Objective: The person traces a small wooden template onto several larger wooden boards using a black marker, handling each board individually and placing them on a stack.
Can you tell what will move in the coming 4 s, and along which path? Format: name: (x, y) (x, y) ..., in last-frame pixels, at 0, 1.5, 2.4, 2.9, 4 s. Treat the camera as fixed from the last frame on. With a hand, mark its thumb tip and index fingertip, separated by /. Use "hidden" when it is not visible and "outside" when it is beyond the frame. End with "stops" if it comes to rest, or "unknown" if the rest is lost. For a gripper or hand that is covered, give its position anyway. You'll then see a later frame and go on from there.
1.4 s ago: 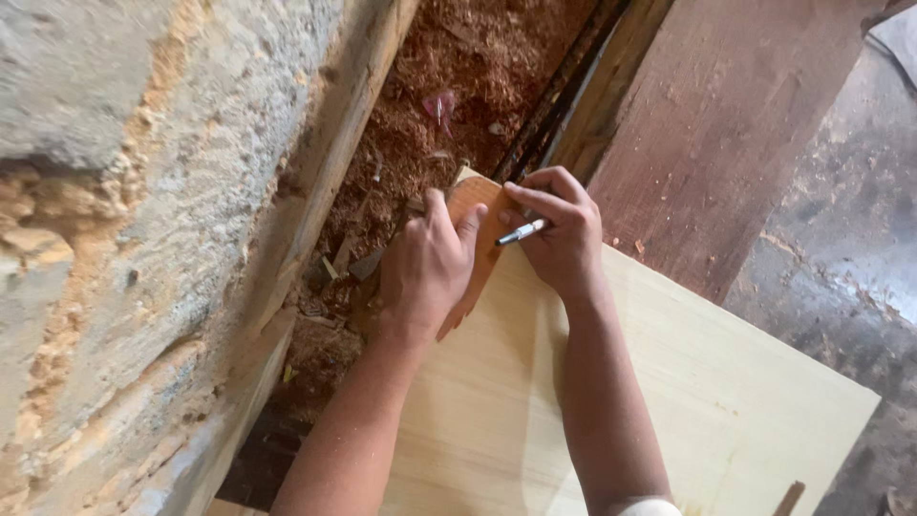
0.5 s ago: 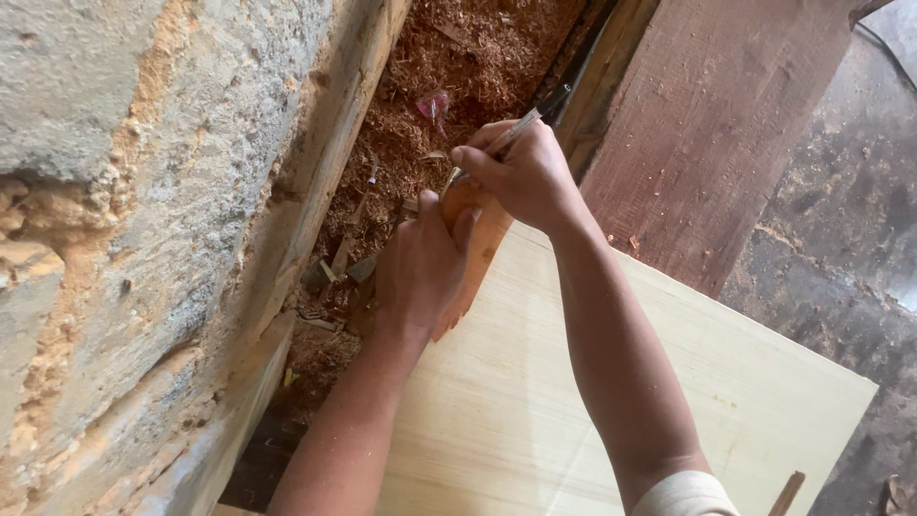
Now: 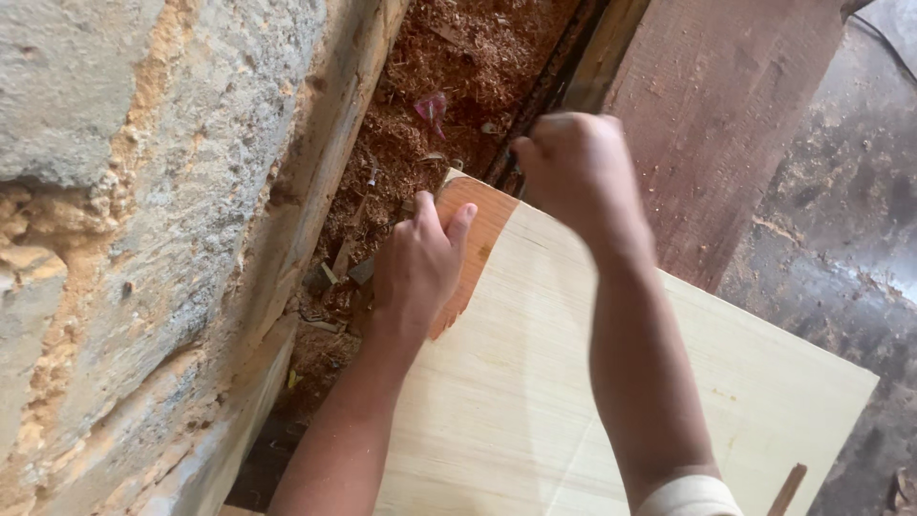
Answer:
small orange-brown wooden template: (470, 247) hidden outside outside outside
pale yellow plywood board with handle slot: (587, 390) (769, 508) outside outside outside
right hand: (529, 141)/(530, 167) outside outside outside outside

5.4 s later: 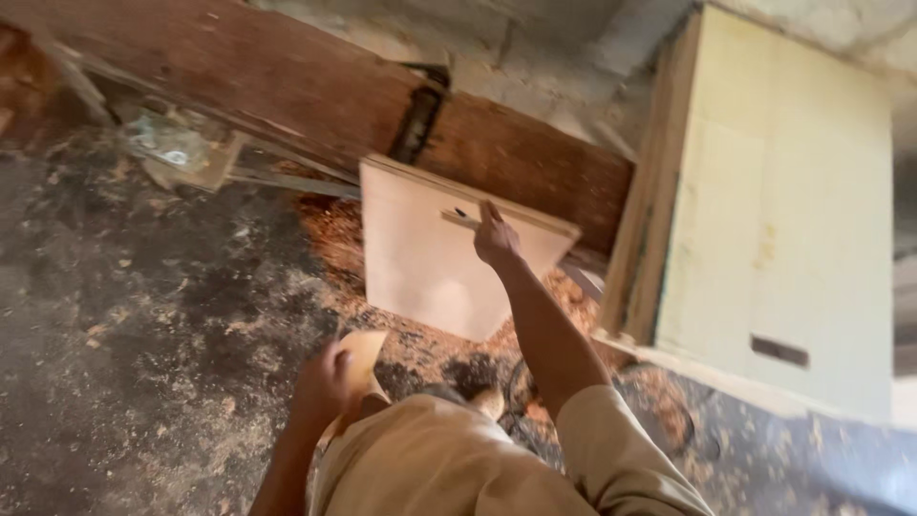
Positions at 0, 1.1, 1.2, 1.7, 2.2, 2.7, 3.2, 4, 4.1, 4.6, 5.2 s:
black-capped marker pen: (463, 214) (157, 170) (119, 165) (48, 15) (184, 106) (179, 112) outside outside outside outside outside
small orange-brown wooden template: (355, 370) (154, 394) (139, 387) outside outside outside outside outside outside (34, 119) (40, 117)
pinkish-tan plywood board with handle slot: (447, 258) (318, 261) (268, 248) (127, 60) (143, 101) (134, 39) (122, 9) (171, 23) stops
left hand: (345, 354)/(341, 346) (137, 347)/(172, 349) (129, 332)/(163, 330) outside/(1, 189) outside outside (48, 91)/(35, 102) outside/(34, 131) outside/(18, 136) (66, 116)/(77, 132) (65, 86)/(77, 108)
right hand: (483, 229)/(485, 206) (205, 209)/(242, 223) (143, 183)/(170, 188) (36, 27)/(34, 23) (172, 90)/(177, 92) (160, 104)/(156, 124) outside outside outside outside/(6, 133) (4, 137)/(10, 143)

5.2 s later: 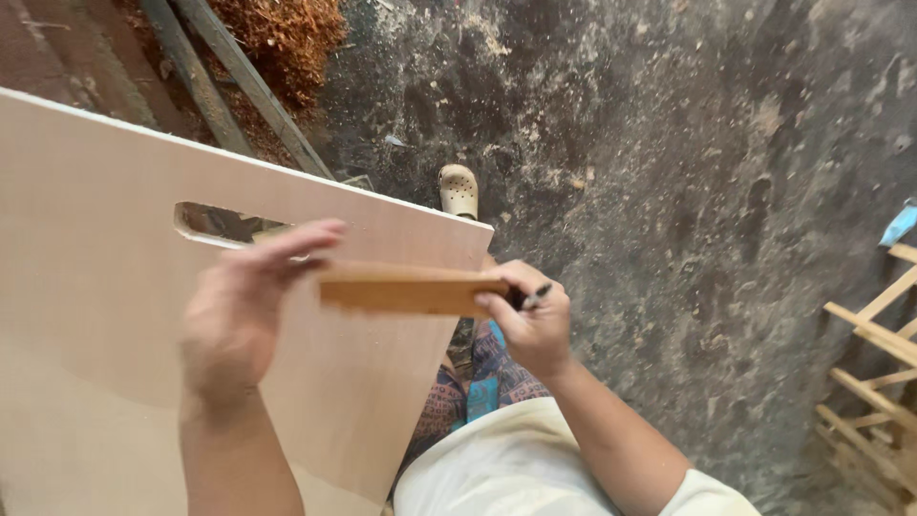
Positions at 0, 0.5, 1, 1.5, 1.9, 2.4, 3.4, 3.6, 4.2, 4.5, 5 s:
black-capped marker pen: (533, 298) (522, 270) (507, 293) (488, 296) (490, 296) (488, 305) stops
small orange-brown wooden template: (413, 291) (421, 243) (416, 244) (411, 246) (413, 237) (416, 240) (414, 242) (410, 240) stops
left hand: (299, 264)/(332, 229) (393, 228)/(386, 183) (379, 223)/(372, 189) (378, 226)/(372, 189) (378, 220)/(371, 181) (385, 220)/(381, 192) (385, 224)/(379, 196) (388, 222)/(360, 171) (384, 226)/(355, 183) (387, 222)/(373, 176) (445, 241)/(444, 194)
right hand: (479, 294)/(482, 279) (475, 269)/(496, 246) (474, 276)/(489, 255) stops

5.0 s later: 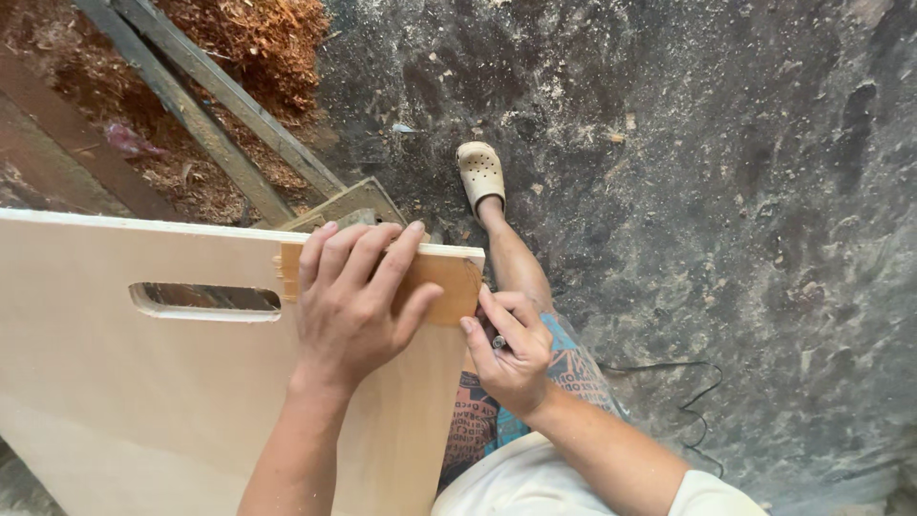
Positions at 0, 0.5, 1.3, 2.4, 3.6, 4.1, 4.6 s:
black-capped marker pen: (500, 343) (577, 290) (580, 317) (401, 381) (114, 247) (86, 247) (76, 248)
small orange-brown wooden template: (384, 281) (384, 283) (381, 282) (385, 361) outside outside outside
left hand: (426, 283)/(413, 229) (448, 289)/(413, 236) (440, 286)/(409, 236) (434, 419)/(403, 369) outside outside outside
right hand: (470, 316)/(480, 288) (540, 278)/(524, 265) (535, 298)/(532, 299) (372, 365)/(357, 350) (126, 266)/(44, 211) (103, 235)/(15, 210) (105, 231)/(4, 209)

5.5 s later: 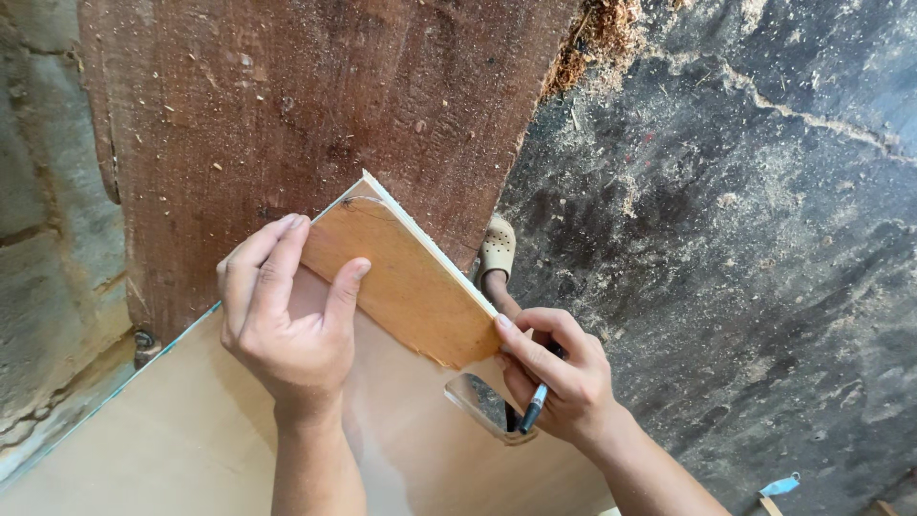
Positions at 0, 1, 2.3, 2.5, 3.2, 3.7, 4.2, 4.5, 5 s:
black-capped marker pen: (536, 403) (540, 402) (433, 184) (436, 182) (597, 338) outside outside outside outside
small orange-brown wooden template: (405, 281) (402, 286) (400, 302) (403, 301) (400, 365) outside outside outside outside
pinkish-tan plywood board with handle slot: (251, 451) (251, 451) (251, 451) (251, 451) (251, 451) (251, 451) (253, 460) (241, 502) (258, 470)
left hand: (369, 258)/(303, 222) (365, 262)/(307, 228) (447, 316)/(344, 230) (449, 313)/(343, 229) (434, 349)/(331, 309) outside outside outside outside
right hand: (505, 350)/(497, 321) (506, 349)/(497, 322) (353, 193)/(355, 184) (356, 195)/(357, 185) (578, 331)/(553, 298) outside outside outside outside

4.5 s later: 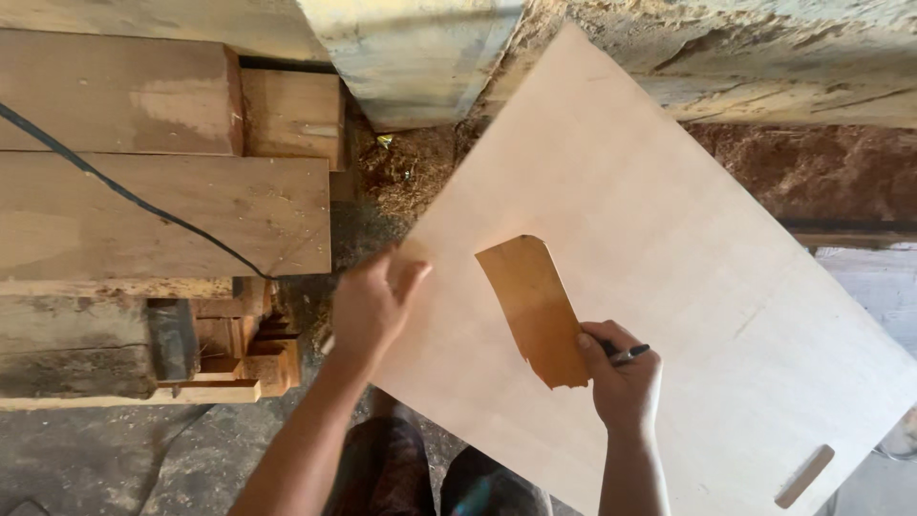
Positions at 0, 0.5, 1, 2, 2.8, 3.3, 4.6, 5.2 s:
black-capped marker pen: (626, 354) (589, 433) (472, 354) (479, 255) stops
small orange-brown wooden template: (533, 310) (538, 311) (452, 321) (444, 297) stops
pinkish-tan plywood board with handle slot: (630, 308) (657, 313) stops
left hand: (424, 262)/(392, 239) (424, 270)/(407, 241) (393, 355)/(359, 326) (419, 362)/(387, 336) (423, 354)/(426, 325) (422, 352)/(429, 325) stops
right hand: (582, 334)/(576, 330) (554, 383)/(561, 363) (470, 370)/(472, 307) (456, 263)/(453, 223) (463, 248)/(452, 224) (463, 239)/(451, 223) stops

